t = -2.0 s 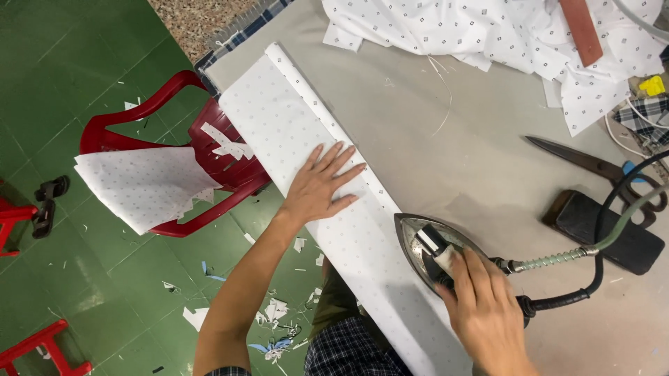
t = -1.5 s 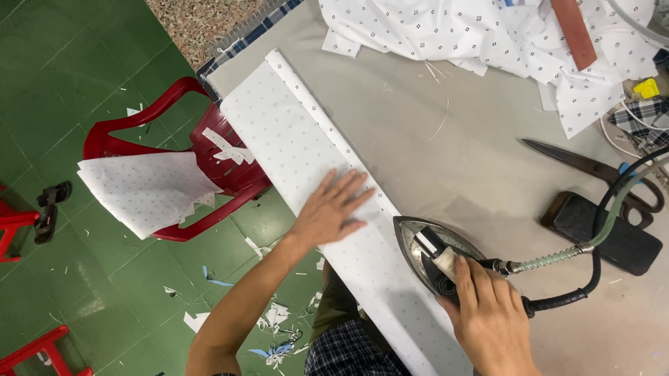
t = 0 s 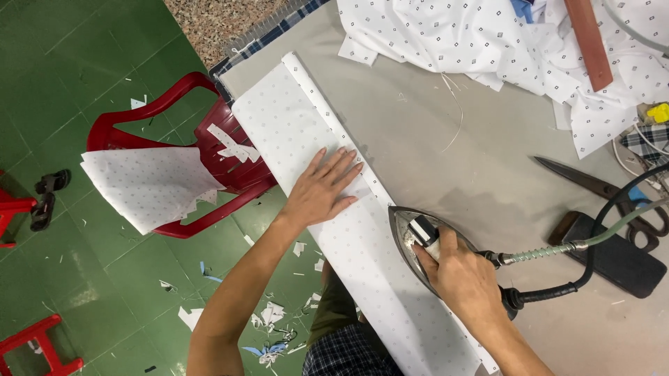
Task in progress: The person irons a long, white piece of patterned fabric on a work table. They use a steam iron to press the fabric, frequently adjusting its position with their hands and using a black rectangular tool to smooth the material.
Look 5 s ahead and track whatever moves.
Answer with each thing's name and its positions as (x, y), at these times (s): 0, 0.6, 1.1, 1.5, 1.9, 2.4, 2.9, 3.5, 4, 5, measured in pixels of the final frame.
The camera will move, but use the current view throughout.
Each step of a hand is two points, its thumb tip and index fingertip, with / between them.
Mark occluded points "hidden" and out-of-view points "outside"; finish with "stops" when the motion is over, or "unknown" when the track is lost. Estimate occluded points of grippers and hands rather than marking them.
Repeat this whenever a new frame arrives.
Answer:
steam iron: (442, 255) (443, 255) (442, 255) (439, 251) (430, 237) (428, 231) (462, 278) outside outside (617, 372)
black rectangular block: (609, 254) (609, 254) (609, 254) (609, 254) (609, 254) (609, 254) (609, 254) (609, 254) (560, 260) outside
left hand: (358, 197)/(362, 162) (354, 186)/(362, 156) (355, 185)/(362, 157) (355, 183)/(362, 156) (355, 183)/(361, 156) (355, 185)/(363, 158) (358, 185)/(371, 160) (569, 286)/(595, 256) (552, 306)/(569, 279) outside
right hand: (417, 251)/(446, 243) (422, 252)/(441, 230) (419, 252)/(444, 236) (415, 244)/(445, 246) (403, 228)/(435, 228) (402, 222)/(427, 215) (439, 272)/(459, 271) outside outside (650, 362)/outside

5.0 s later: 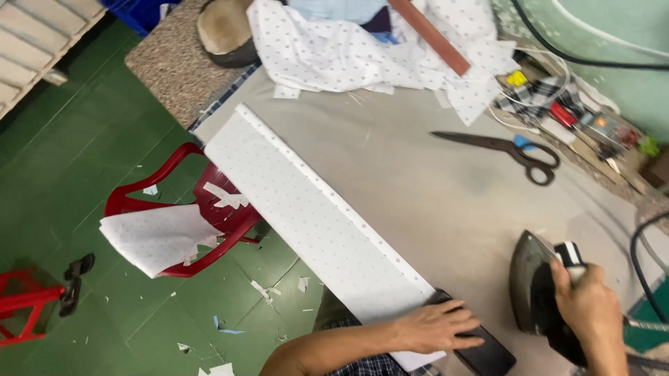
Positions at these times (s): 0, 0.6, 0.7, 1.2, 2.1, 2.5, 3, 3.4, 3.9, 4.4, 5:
steam iron: (554, 292) (420, 255) (410, 252) (390, 233) (377, 222) (384, 226) (356, 198) stops
black rectangular block: (470, 334) (438, 307) stops
left hand: (453, 341)/(481, 340) (323, 226)/(325, 196) (323, 224)/(324, 193) (320, 215)/(323, 187) (298, 187)/(299, 161) (296, 184)/(299, 160) (286, 170)/(287, 147) (279, 163)/(280, 142) (281, 172)/(278, 147) (291, 182)/(293, 158) (290, 181)/(292, 158)
right hand: (556, 265)/(585, 279) (405, 252)/(427, 235) (388, 251)/(408, 233) (359, 232)/(381, 218) (379, 231)/(372, 213) (353, 223)/(373, 202) (323, 200)/(342, 179) unknown

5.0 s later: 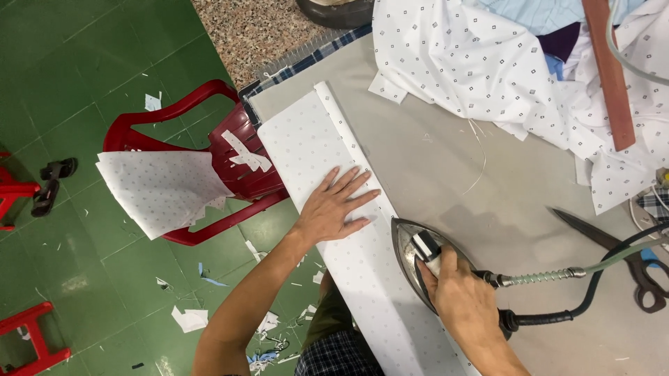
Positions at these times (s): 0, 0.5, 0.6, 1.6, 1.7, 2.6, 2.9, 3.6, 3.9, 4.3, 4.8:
steam iron: (442, 272) (437, 261) (436, 260) (430, 251) (426, 244) (411, 218) (410, 217) (421, 233) (460, 300) (485, 354) (483, 349)
left hand: (370, 219)/(378, 190) (350, 184)/(357, 154) (349, 185)/(357, 154) (351, 183)/(357, 153) (352, 183)/(357, 153) (352, 185)/(356, 149) (351, 184)/(348, 140) (352, 185)/(348, 140) (352, 184)/(350, 147) (400, 288)/(408, 253) (406, 291)/(416, 256)
right hand: (420, 267)/(448, 261) (415, 257)/(437, 233) (415, 256)/(435, 232) (405, 240)/(435, 241) (402, 234)/(431, 235) (386, 204)/(413, 204) (385, 202)/(411, 204) (396, 216)/(418, 220) (435, 288)/(457, 288) (463, 347)/(487, 341) (460, 348)/(485, 335)

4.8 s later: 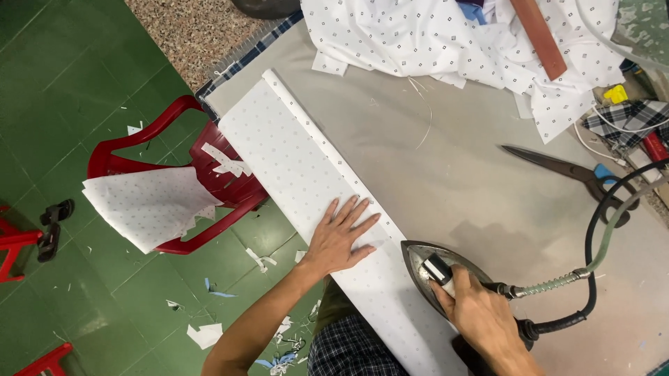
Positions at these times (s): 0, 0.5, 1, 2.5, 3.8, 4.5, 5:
steam iron: (458, 287) (425, 247) (439, 191) (443, 261) (552, 295) (518, 370) (505, 354)
black rectangular block: (474, 358) (474, 358) (474, 358) (474, 358) (465, 319) (347, 184) (347, 184)
left hand: (376, 246)/(379, 212) (339, 195)/(340, 162) (312, 166)/(304, 134) (384, 253)/(376, 214) (461, 345)/(481, 320) (430, 328)/(440, 295) (434, 323)/(438, 288)
right hand: (433, 288)/(457, 273) (399, 251)/(422, 235) (415, 181)/(443, 181) (415, 261)/(436, 250) (538, 270)/(554, 265) (490, 371)/(505, 351) (471, 347)/(491, 325)

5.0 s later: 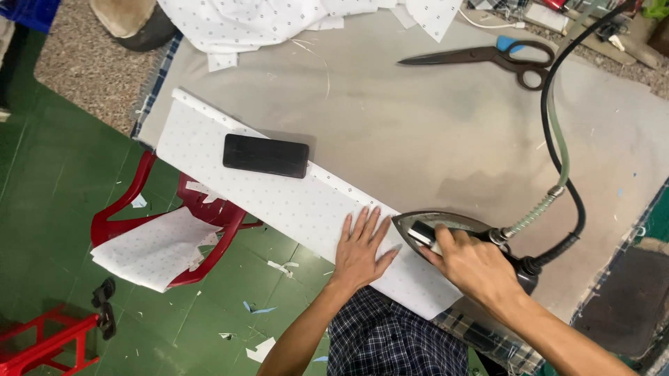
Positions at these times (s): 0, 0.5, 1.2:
steam iron: (458, 249) (450, 194) (455, 181)
black rectangular block: (266, 156) (263, 158) (428, 256)
left hand: (397, 249)/(389, 217) (277, 178)/(290, 140) (451, 287)/(467, 268)
right hand: (424, 254)/(439, 228) (418, 184)/(445, 173) (436, 164)/(458, 142)

